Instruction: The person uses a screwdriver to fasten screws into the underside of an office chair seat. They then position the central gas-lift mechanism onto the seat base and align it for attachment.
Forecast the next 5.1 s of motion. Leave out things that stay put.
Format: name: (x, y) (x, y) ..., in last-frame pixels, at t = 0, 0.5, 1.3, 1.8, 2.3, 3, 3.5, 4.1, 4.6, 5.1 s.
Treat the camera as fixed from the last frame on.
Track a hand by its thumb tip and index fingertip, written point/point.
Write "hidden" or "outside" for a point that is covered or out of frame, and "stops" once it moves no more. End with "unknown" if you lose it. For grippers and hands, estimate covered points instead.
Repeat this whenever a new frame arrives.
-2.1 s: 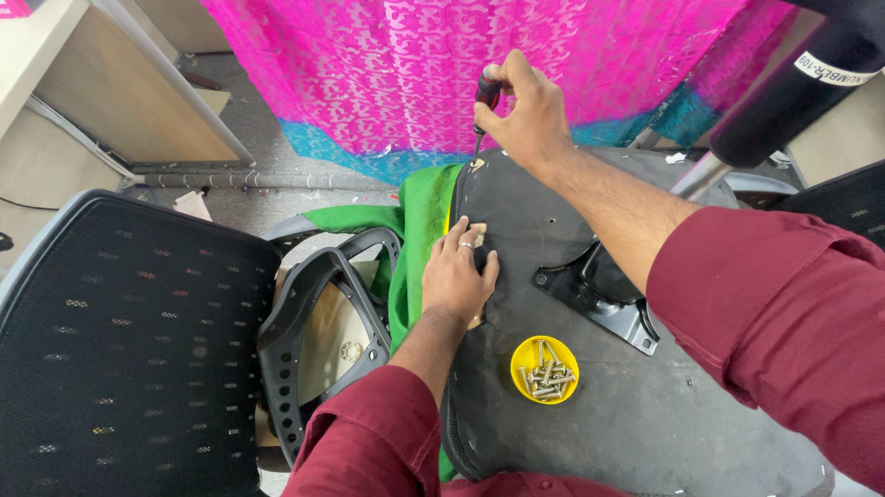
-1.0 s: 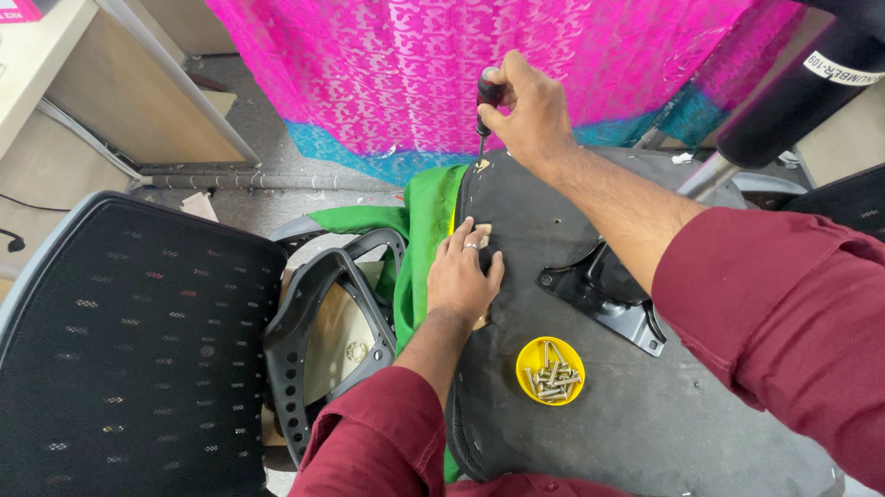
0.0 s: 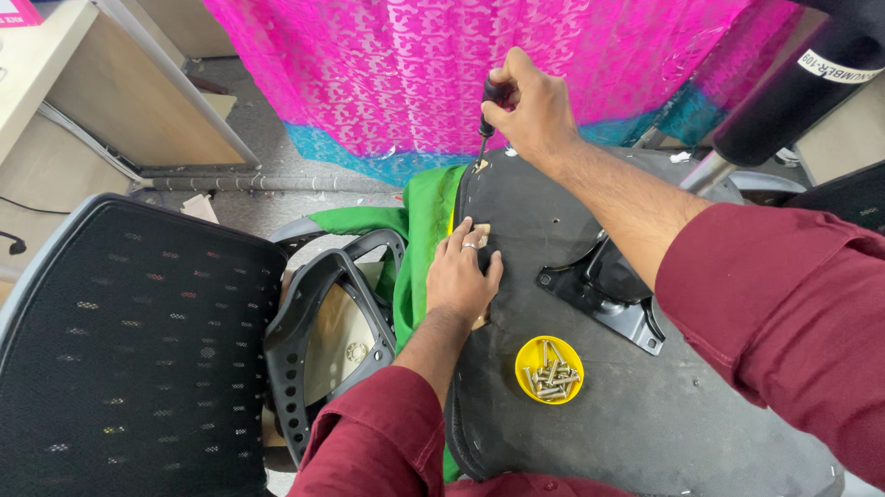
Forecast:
black-handled screwdriver: (491, 104) (490, 105) (488, 104) (487, 101) (492, 102) (489, 106) (487, 107) (486, 107) (497, 115) (529, 141)
right hand: (484, 105)/(506, 80) (478, 106)/(500, 84) (477, 102)/(495, 82) (479, 107)/(497, 81) (488, 105)/(508, 75) (486, 113)/(507, 91) (480, 108)/(502, 87) (481, 110)/(498, 87) (489, 116)/(514, 91) (542, 128)/(579, 118)

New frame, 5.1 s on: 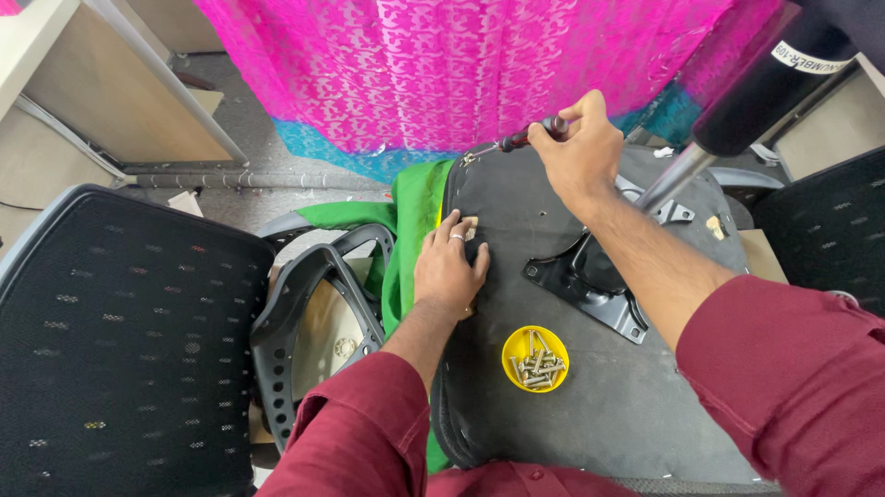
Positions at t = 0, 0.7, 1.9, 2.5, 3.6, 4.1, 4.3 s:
black-handled screwdriver: (520, 139) (555, 194) (644, 254) (656, 266) (642, 349) stops
yellow bowl of screws: (535, 359) (535, 359) (556, 374) (521, 375) (526, 399) stops
left hand: (483, 250)/(468, 221) (483, 245)/(466, 217) (557, 325)/(537, 298) (526, 355)/(504, 315) (614, 338)/(560, 281) (616, 327)/(557, 296) (613, 328)/(551, 304)
right hand: (532, 126)/(568, 117) (547, 187)/(584, 166) (599, 278)/(640, 228) (613, 300)/(635, 246) (625, 370)/(635, 330) (633, 373)/(637, 335) (632, 370)/(633, 333)

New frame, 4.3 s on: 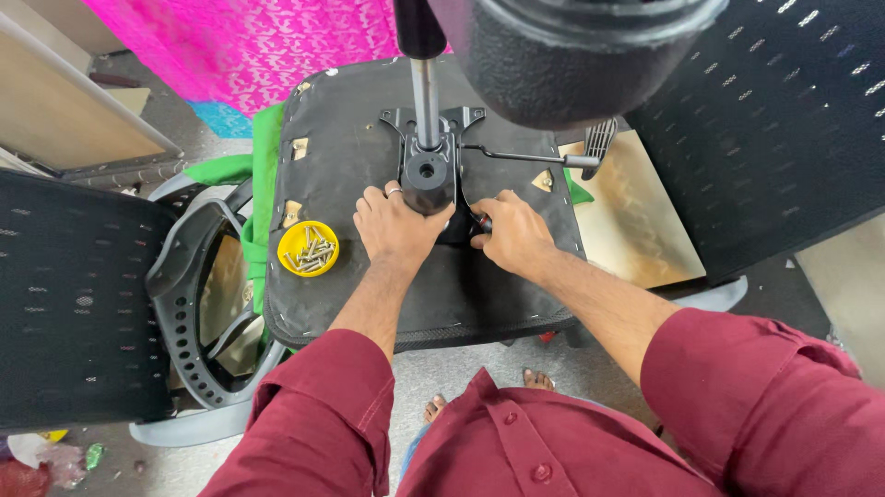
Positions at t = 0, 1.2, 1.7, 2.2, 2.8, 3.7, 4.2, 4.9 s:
black-handled screwdriver: (484, 225) (486, 224) (493, 224) (508, 221) (523, 212) stops
left hand: (453, 207)/(397, 194) (451, 211)/(397, 203) (444, 222)/(386, 194) (424, 245)/(374, 202) (405, 234)/(381, 208) (395, 233)/(377, 209) (397, 233)/(379, 204) (395, 234)/(376, 198)
right hand: (477, 245)/(475, 210) (479, 244)/(478, 213) (477, 240)/(485, 216) (487, 241)/(495, 210) (499, 231)/(508, 208) (496, 231)/(502, 214) stops

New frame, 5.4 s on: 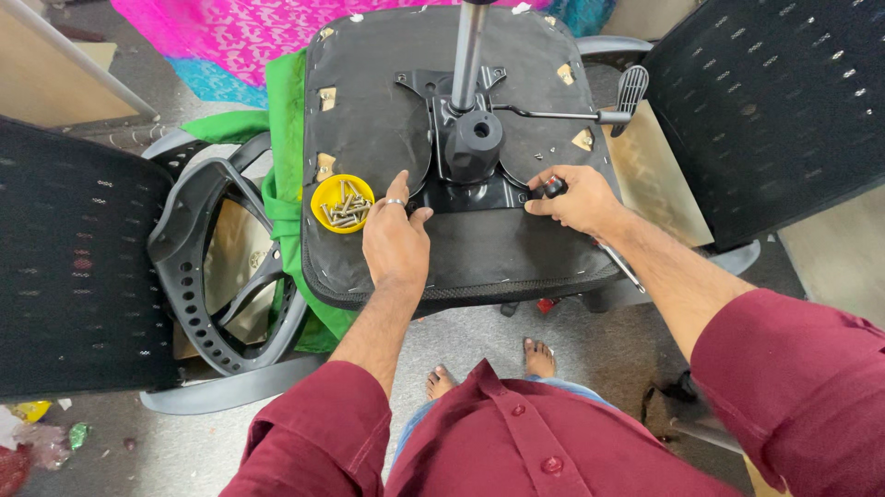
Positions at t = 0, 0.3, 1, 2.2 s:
left hand: (425, 213)/(401, 173) (419, 216)/(401, 176) (407, 219)/(406, 176) (403, 220)/(398, 174)

